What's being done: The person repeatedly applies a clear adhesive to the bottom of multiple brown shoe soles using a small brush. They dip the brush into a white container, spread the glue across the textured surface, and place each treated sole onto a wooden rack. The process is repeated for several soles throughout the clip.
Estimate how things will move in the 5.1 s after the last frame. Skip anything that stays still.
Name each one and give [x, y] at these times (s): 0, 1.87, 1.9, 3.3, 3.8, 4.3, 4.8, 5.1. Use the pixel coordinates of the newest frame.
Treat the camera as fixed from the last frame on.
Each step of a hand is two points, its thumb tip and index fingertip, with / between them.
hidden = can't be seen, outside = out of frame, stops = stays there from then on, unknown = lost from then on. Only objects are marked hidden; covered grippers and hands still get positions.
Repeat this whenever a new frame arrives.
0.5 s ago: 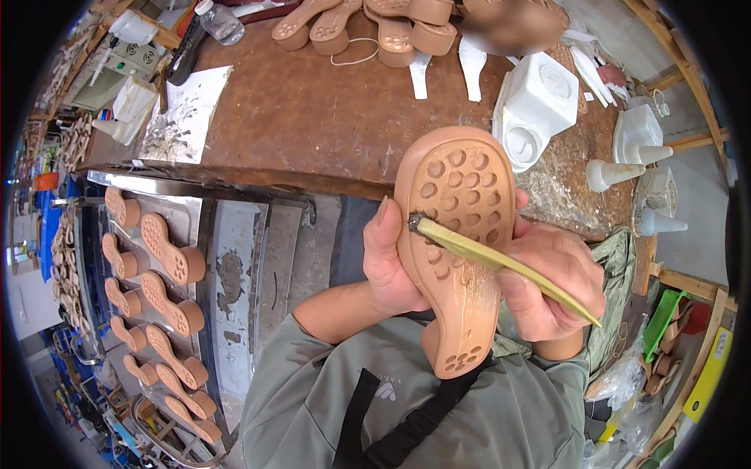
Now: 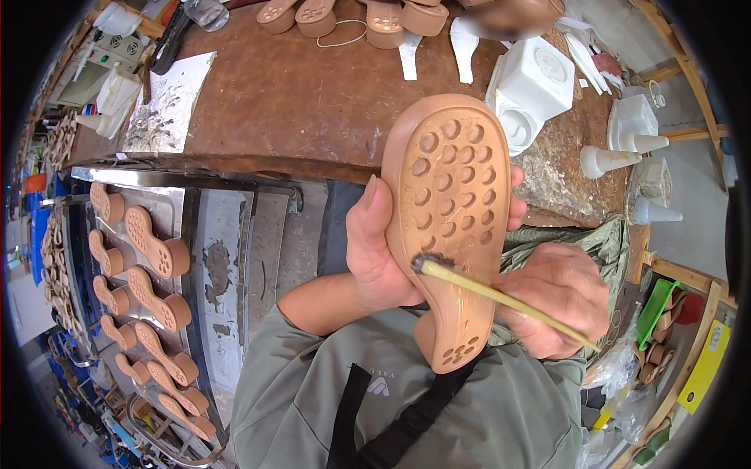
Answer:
brown heeled shoe sole: [451, 240] [452, 224] [447, 223] [478, 167] [497, 178] [488, 181] [472, 193] [474, 207]
yellow-green glue brush: [505, 300] [607, 201] [603, 185] [540, 153] [551, 188] [538, 263] [506, 326] [499, 352]
left hand: [345, 168]/[488, 143] [392, 156]/[467, 136] [389, 155]/[468, 136] [456, 168]/[473, 170] [465, 192]/[492, 185] [457, 197]/[481, 170] [440, 182]/[477, 152] [440, 181]/[489, 167]
right hand: [494, 304]/[508, 282] [590, 175]/[597, 153] [599, 169]/[605, 150] [542, 151]/[537, 143] [546, 188]/[551, 171] [533, 264]/[541, 249] [504, 326]/[519, 315] [495, 351]/[511, 339]

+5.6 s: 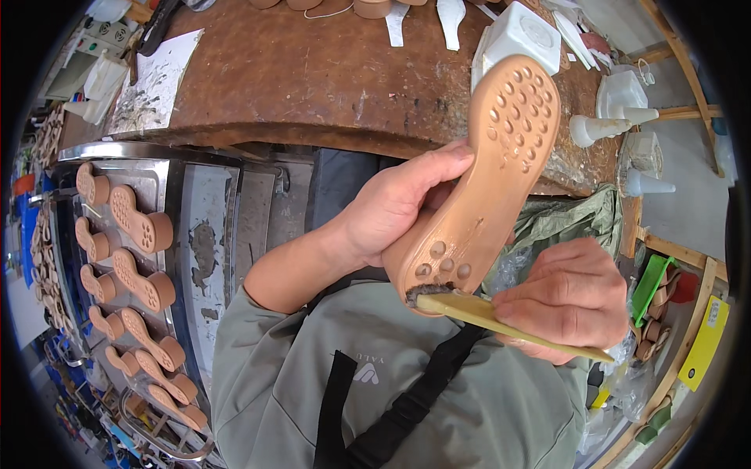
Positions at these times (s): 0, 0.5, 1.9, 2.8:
brown heeled shoe sole: [483, 197] [485, 232] [432, 132] hidden
yellow-green glue brush: [507, 321] [522, 314] [525, 159] [601, 165]
left hand: [462, 148]/[507, 167] [490, 182]/[516, 200] [407, 112]/[445, 131] unknown
right hand: [502, 323]/[508, 310] [515, 313]/[506, 304] [521, 169]/[524, 154] [605, 163]/[595, 159]

